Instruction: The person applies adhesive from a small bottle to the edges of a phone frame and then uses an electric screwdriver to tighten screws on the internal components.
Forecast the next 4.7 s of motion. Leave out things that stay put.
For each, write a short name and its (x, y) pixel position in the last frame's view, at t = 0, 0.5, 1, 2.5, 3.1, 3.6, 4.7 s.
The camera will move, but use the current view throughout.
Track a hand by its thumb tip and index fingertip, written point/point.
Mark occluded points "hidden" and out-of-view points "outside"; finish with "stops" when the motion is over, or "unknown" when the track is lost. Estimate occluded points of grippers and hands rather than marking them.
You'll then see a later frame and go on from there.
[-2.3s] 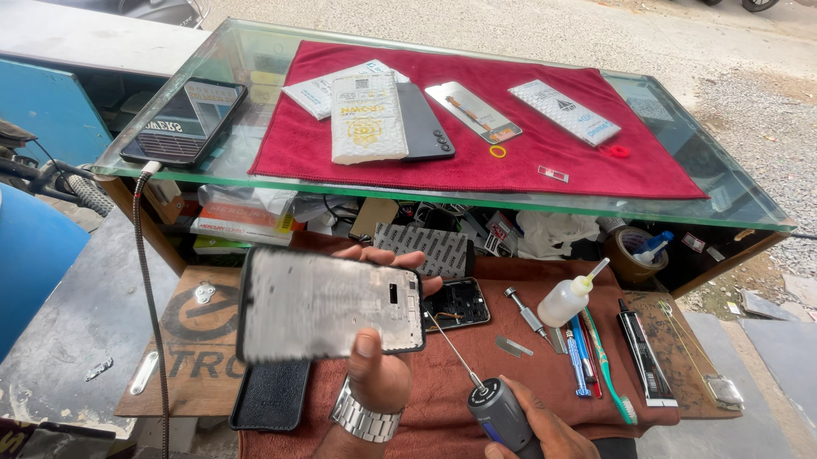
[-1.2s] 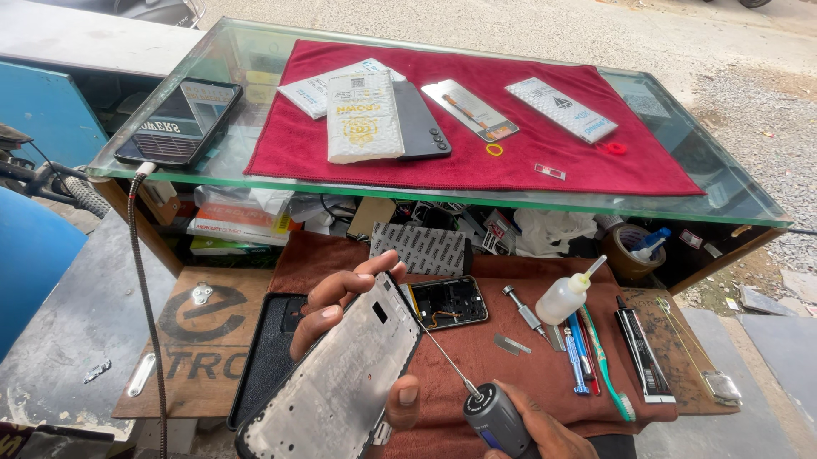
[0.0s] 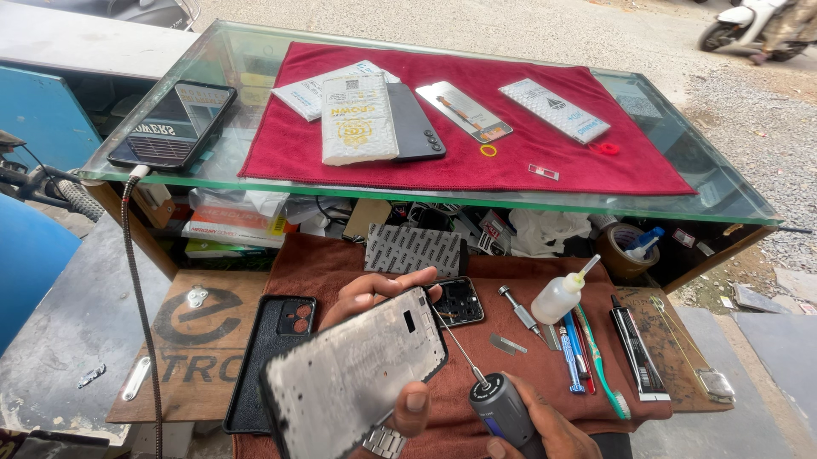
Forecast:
phone frame with silver inner plate: (354, 372) (310, 286) (301, 281) (325, 373) (358, 384) (362, 350) (332, 272)
grey electric screwdriver: (500, 411) (493, 417) (484, 424) (485, 424) (489, 421) (500, 411) (499, 416)
left hand: (424, 376)/(368, 286) (287, 322)/(347, 239) (272, 314)/(340, 235) (386, 428)/(321, 286) (422, 434)/(346, 307) (391, 381)/(380, 264) (272, 288)/(379, 235)
right hand: (491, 431)/(510, 371) (488, 440)/(500, 375) (486, 437)/(490, 382) (486, 437)/(491, 382) (487, 439)/(495, 382) (495, 432)/(508, 378) (493, 443)/(507, 376)

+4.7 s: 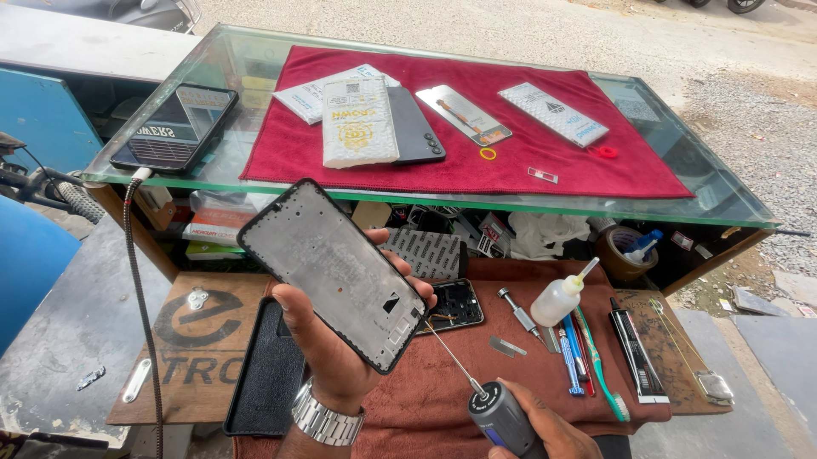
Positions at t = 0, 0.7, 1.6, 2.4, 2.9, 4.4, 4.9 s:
phone frame with silver inner plate: (332, 274) (337, 275) (358, 281) (373, 378) (383, 384) (346, 274) (331, 268)
left hand: (272, 290)/(378, 236) (278, 288)/(384, 240) (328, 338)/(398, 250) (440, 399)/(385, 293) (462, 422)/(396, 302) (276, 250)/(377, 226) (286, 298)/(370, 221)

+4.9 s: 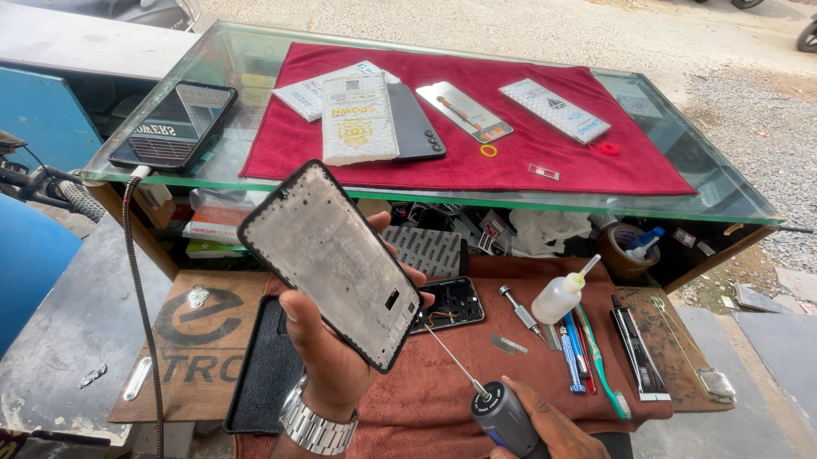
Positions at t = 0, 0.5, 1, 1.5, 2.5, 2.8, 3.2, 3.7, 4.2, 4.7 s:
phone frame with silver inner plate: (332, 264) (341, 269) (333, 268) (342, 276) (363, 273) (365, 275) (371, 277) (384, 284) (392, 288) (401, 293)
left hand: (286, 294)/(371, 218) (300, 310)/(371, 225) (291, 310)/(381, 232) (300, 318)/(387, 234) (305, 255)/(394, 233) (304, 251)/(400, 236) (311, 250)/(402, 238) (325, 252)/(422, 256) (336, 253)/(432, 264) (348, 257)/(432, 263)
right hand: (494, 446)/(509, 374) (494, 444)/(510, 374) (495, 444)/(509, 373) (497, 439)/(515, 371) (498, 439)/(515, 371) (497, 438)/(515, 370) (498, 436)/(514, 367) (499, 436)/(517, 368) (501, 436)/(520, 367) (504, 432)/(524, 367)

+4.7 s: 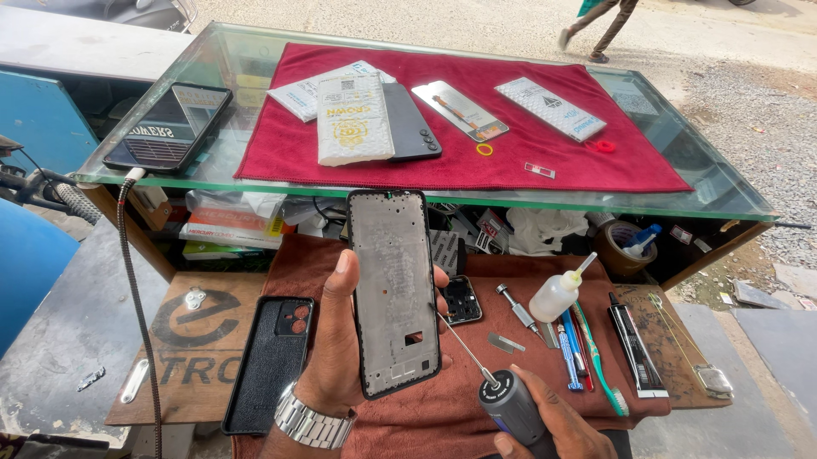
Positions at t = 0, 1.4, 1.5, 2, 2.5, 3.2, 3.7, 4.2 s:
phone frame with silver inner plate: (394, 292) (408, 301) (409, 301) (411, 302) (417, 305) (430, 309) (434, 312) (437, 317)
grey electric screwdriver: (509, 407) (514, 402) (514, 403) (515, 401) (519, 399) (524, 396) stops
left hand: (340, 257)/(426, 261) (361, 268)/(437, 272) (363, 268)/(436, 270) (364, 268)/(438, 268) (370, 271)/(449, 278) (386, 279)/(462, 282) (395, 283)/(469, 294) (399, 285)/(467, 291)
right hand: (501, 429)/(521, 365) (506, 422)/(528, 362) (507, 421)/(528, 362) (506, 420)/(527, 362) (509, 415)/(530, 357) (515, 412)/(535, 353) (515, 408)/(539, 353) (518, 407)/(543, 352)

